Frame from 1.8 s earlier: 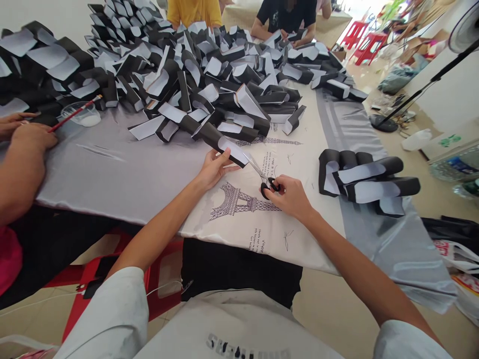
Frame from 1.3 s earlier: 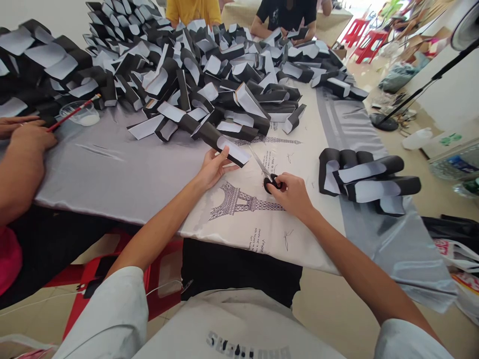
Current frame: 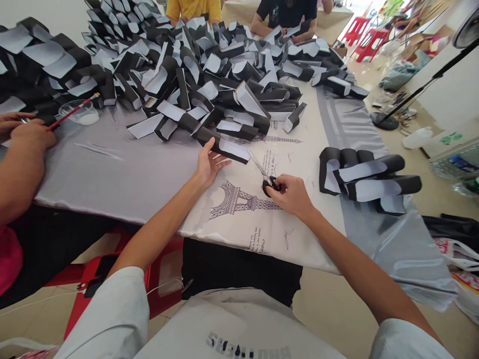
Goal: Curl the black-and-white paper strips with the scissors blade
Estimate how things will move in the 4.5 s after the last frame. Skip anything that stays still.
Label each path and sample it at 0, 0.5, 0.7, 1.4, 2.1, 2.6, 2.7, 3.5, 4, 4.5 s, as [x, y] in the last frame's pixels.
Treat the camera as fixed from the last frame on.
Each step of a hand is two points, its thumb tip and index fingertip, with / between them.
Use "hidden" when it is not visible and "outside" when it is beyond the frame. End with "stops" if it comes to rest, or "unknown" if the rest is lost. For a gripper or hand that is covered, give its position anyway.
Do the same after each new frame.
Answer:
black-and-white paper strip: [225, 147] [225, 146] [226, 146] [228, 146] [230, 148] [232, 147] [233, 147] [236, 150] [237, 151] [240, 152]
left hand: [214, 136]/[221, 145] [215, 138]/[221, 144] [217, 139]/[222, 144] [220, 141]/[224, 147] [224, 146]/[225, 148] [226, 147]/[227, 147] [227, 147]/[227, 147] [232, 151]/[229, 150] [235, 155]/[231, 148] [237, 158]/[233, 149]

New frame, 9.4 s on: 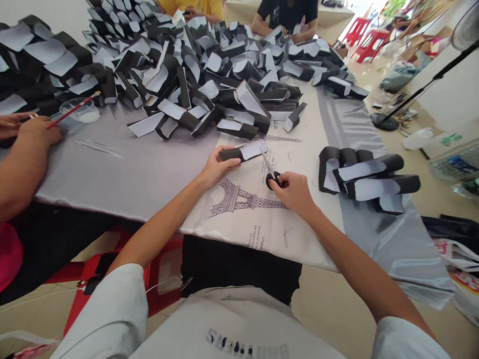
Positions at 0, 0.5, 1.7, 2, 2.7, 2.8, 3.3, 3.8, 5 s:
black-handled scissors: [269, 170] [266, 174] [264, 175] [268, 170] [263, 174] [262, 176] [265, 172] [265, 172] [260, 177]
right hand: [272, 182]/[286, 190] [270, 184]/[284, 191] [267, 186]/[281, 194] [271, 182]/[285, 191] [267, 186]/[280, 194] [264, 188]/[278, 195] [267, 185]/[281, 194] [267, 185]/[281, 194] [264, 187]/[278, 196]

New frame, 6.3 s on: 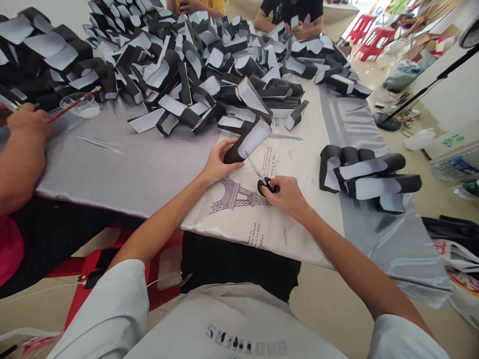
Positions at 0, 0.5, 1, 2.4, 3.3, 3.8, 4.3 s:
black-and-white paper strip: [248, 142] [246, 142] [242, 141] [239, 144] [242, 144] [235, 148] [232, 150]
left hand: [246, 167]/[240, 142] [248, 166]/[238, 145] [244, 164]/[234, 145] [250, 172]/[241, 150] [243, 165]/[244, 150] [247, 166]/[241, 153] [249, 166]/[240, 146]

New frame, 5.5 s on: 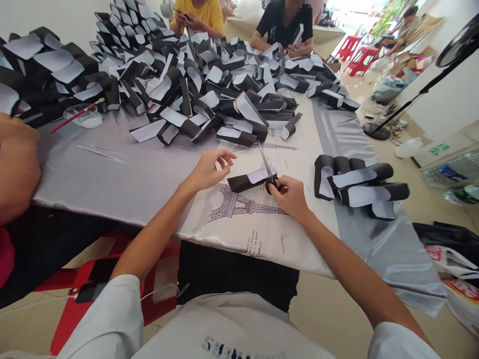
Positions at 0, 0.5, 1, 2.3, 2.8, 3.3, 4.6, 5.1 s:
black-handled scissors: [269, 173] [270, 176] [269, 178] [273, 177] [275, 177] [281, 175] [272, 180] [270, 181]
black-and-white paper strip: [250, 179] [250, 179] [250, 179] [249, 158] stops
right hand: [269, 185]/[281, 194] [274, 186]/[283, 192] [275, 188]/[283, 193] [277, 188]/[284, 193] [275, 188]/[283, 190] [279, 186]/[280, 185] [273, 189]/[282, 195] [272, 190]/[282, 195]

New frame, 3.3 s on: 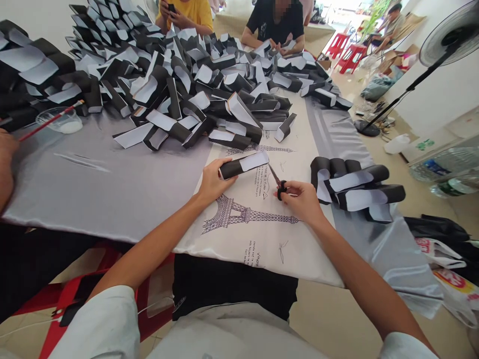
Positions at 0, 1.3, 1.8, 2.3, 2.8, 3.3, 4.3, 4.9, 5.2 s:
black-handled scissors: [278, 181] [269, 187] [267, 187] [267, 187] [270, 185] [270, 185] [274, 182] stops
right hand: [276, 193]/[277, 191] [270, 196]/[280, 201] [269, 197]/[279, 201] [269, 198]/[275, 200] [272, 195]/[279, 198] [272, 195]/[279, 197] [277, 193]/[286, 199] stops

